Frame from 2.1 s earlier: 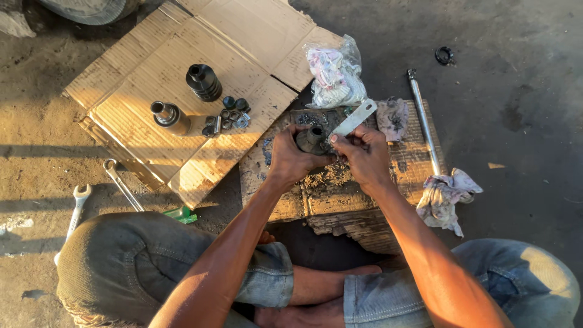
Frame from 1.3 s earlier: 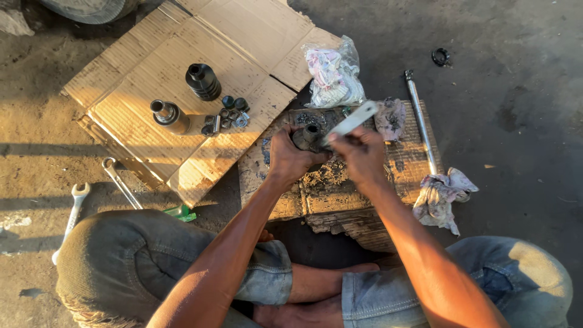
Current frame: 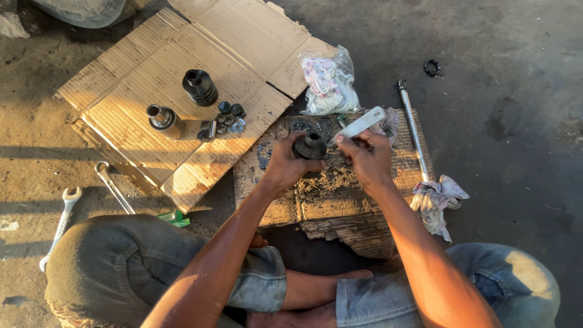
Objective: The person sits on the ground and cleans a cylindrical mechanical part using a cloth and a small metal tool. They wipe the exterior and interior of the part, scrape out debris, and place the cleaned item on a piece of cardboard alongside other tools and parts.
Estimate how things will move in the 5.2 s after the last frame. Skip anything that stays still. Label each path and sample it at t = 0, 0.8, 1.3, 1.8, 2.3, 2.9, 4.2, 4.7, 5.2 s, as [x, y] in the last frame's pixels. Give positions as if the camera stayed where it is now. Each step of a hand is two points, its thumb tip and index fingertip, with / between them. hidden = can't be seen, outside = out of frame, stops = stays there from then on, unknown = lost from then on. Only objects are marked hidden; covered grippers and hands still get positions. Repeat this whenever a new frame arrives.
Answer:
dark greasy cylindrical part: [310, 146] [305, 144] [307, 145] [304, 146] [301, 146] [302, 146] [304, 142] [302, 148] [299, 183]
flat metal scraper blade: [360, 125] [349, 129] [344, 132] [339, 131] [322, 135] [337, 134] [350, 132] [331, 174] [331, 174]
white and pink wiping cloth: [437, 203] [437, 203] [437, 203] [437, 203] [437, 203] [437, 203] [437, 203] [426, 221] [397, 193]
left hand: [326, 169]/[318, 142] [320, 162]/[289, 132] [324, 162]/[297, 133] [326, 158]/[295, 137] [316, 152]/[296, 136] [324, 162]/[294, 137] [322, 160]/[297, 126] [315, 167]/[287, 125] [317, 187]/[302, 144]
right hand: [339, 139]/[339, 137] [326, 145]/[329, 148] [324, 147]/[326, 150] [320, 148]/[319, 145] [309, 154]/[308, 151] [317, 152]/[317, 150] [338, 145]/[341, 147] [410, 198]/[420, 178] [390, 173]/[398, 147]

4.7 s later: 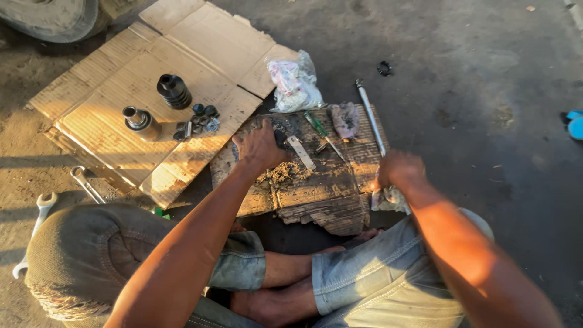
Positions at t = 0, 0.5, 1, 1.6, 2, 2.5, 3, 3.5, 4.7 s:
dark greasy cylindrical part: [280, 139] [278, 172] [276, 167] [273, 162] stops
white and pink wiping cloth: [392, 198] [362, 165] [295, 166] [316, 108] [321, 106] [320, 147] [312, 144] [299, 154] [345, 158]
long silver ring spanner: [373, 124] [373, 124] [373, 124] [373, 124] [373, 124] [373, 124] [373, 124] [373, 124] [340, 140]
left hand: [293, 159]/[266, 122] [296, 177]/[280, 138] [289, 105]/[308, 118] [303, 87]/[313, 96] [309, 84]/[295, 75] [294, 139]/[298, 126] [299, 135]/[303, 117] [282, 146]/[289, 123] [223, 154]/[220, 150]
right hand: [381, 186]/[389, 168] [361, 161]/[367, 138] [308, 157]/[308, 129] [320, 97]/[311, 78] [314, 90]/[304, 89] [306, 149]/[307, 126] [298, 145]/[298, 120] [288, 154]/[291, 136] [337, 155]/[343, 143]

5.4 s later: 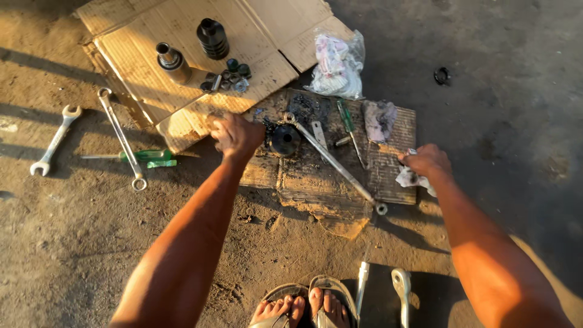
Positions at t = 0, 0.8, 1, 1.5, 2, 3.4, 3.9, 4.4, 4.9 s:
dark greasy cylindrical part: [285, 140] [292, 168] [250, 191] [63, 326] outside hidden outside outside outside
flat metal scraper blade: [319, 136] [322, 157] [284, 175] [100, 286] outside hidden outside stops
white and pink wiping cloth: [414, 176] [413, 169] [383, 165] [226, 229] outside hidden hidden outside outside
long silver ring spanner: [335, 163] [322, 172] [298, 178] [179, 240] outside outside stops
small torn greasy cardboard sheet: [319, 159] [327, 173] [291, 188] [124, 294] outside outside stops
green-handled screwdriver: [349, 128] [329, 135] [296, 140] [139, 213] outside hidden hidden hidden hidden
greasy purple-grey rag: [380, 120] [390, 129] [344, 138] [129, 227] outside hidden hidden outside outside
short metal pin: [343, 140] [327, 153] [307, 165] [196, 220] [83, 314] outside stops
left hand: [251, 126]/[234, 124] [210, 150]/[204, 156] [168, 182]/[163, 190] outside outside outside outside outside outside
right hand: [400, 157]/[414, 163] [392, 149]/[402, 137] [357, 145]/[369, 123] [227, 166]/[239, 147] [84, 226]/[100, 215] outside outside [113, 244]/[104, 226] outside/[46, 321]

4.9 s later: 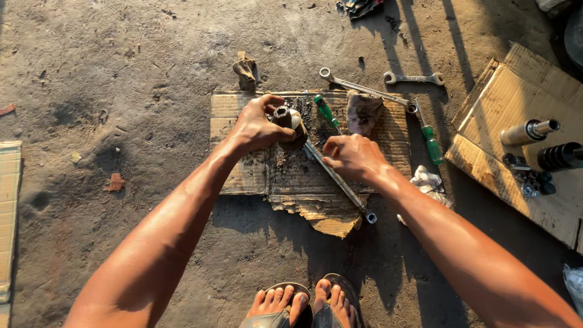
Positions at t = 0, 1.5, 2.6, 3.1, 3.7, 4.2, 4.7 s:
dark greasy cylindrical part: [287, 122] [262, 106] [302, 127] [314, 129] [310, 128] [314, 133] [314, 135]
flat metal scraper blade: [309, 150] [301, 139] [356, 113] [352, 99] [343, 101] [345, 99] [334, 98]
left hand: [291, 135]/[281, 103] [264, 98]/[266, 95] [315, 145]/[304, 116] [327, 150]/[324, 121] [324, 145]/[318, 121] [314, 148]/[314, 127] [297, 139]/[302, 125]
right hand: [322, 160]/[327, 154] [296, 138]/[312, 136] [350, 112]/[351, 116] [335, 113]/[334, 111] [330, 113]/[329, 111] [332, 109]/[330, 108] [322, 113]/[322, 108]

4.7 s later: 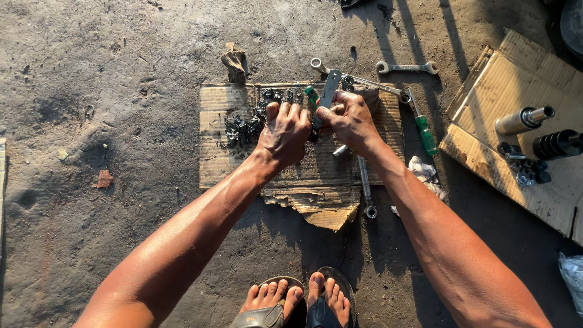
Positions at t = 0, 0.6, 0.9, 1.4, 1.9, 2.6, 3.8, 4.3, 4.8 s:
flat metal scraper blade: [326, 97] [321, 100] [339, 96] [337, 96] [332, 92] [326, 94] [326, 96] [327, 88] [322, 92]
left hand: [295, 137]/[300, 123] [296, 137]/[300, 126] [301, 133]/[299, 121] [300, 125]/[307, 110] [297, 128]/[305, 111] [312, 152]/[307, 119] [312, 154]/[307, 122] [317, 154]/[308, 133] [317, 153]/[305, 129]
right hand: [319, 110]/[319, 105] [316, 119]/[314, 110] [329, 104]/[327, 101] [329, 101]/[326, 100] [323, 104]/[321, 101] [321, 116]/[317, 109] [320, 114]/[319, 105] [319, 108]/[318, 99] [316, 113]/[313, 106]

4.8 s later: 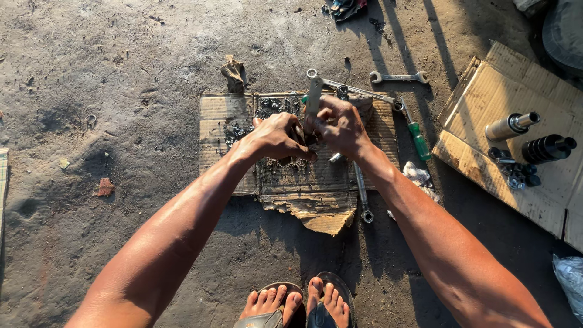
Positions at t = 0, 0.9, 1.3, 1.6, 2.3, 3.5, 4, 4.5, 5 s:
dark greasy cylindrical part: [302, 135] [303, 133] [307, 136] [307, 137] [306, 138] [305, 134] [303, 135] [305, 128] [306, 124]
flat metal scraper blade: [312, 100] [334, 97] [332, 96] [329, 93] [320, 95] [328, 89] [323, 96] [333, 92] [329, 93]
left hand: [309, 160]/[297, 137] [311, 160]/[311, 124] [315, 163]/[311, 133] [316, 164]/[311, 135] [312, 163]/[314, 135] [308, 161]/[313, 124] [312, 159]/[315, 127] [318, 153]/[310, 118] [325, 143]/[307, 112]
right hand: [308, 120]/[304, 114] [325, 105]/[322, 105] [320, 105]/[319, 105] [319, 105]/[318, 104] [314, 113]/[312, 110] [320, 105]/[319, 103] [316, 113]/[315, 111] [321, 105]/[319, 107] [319, 105]/[318, 109]

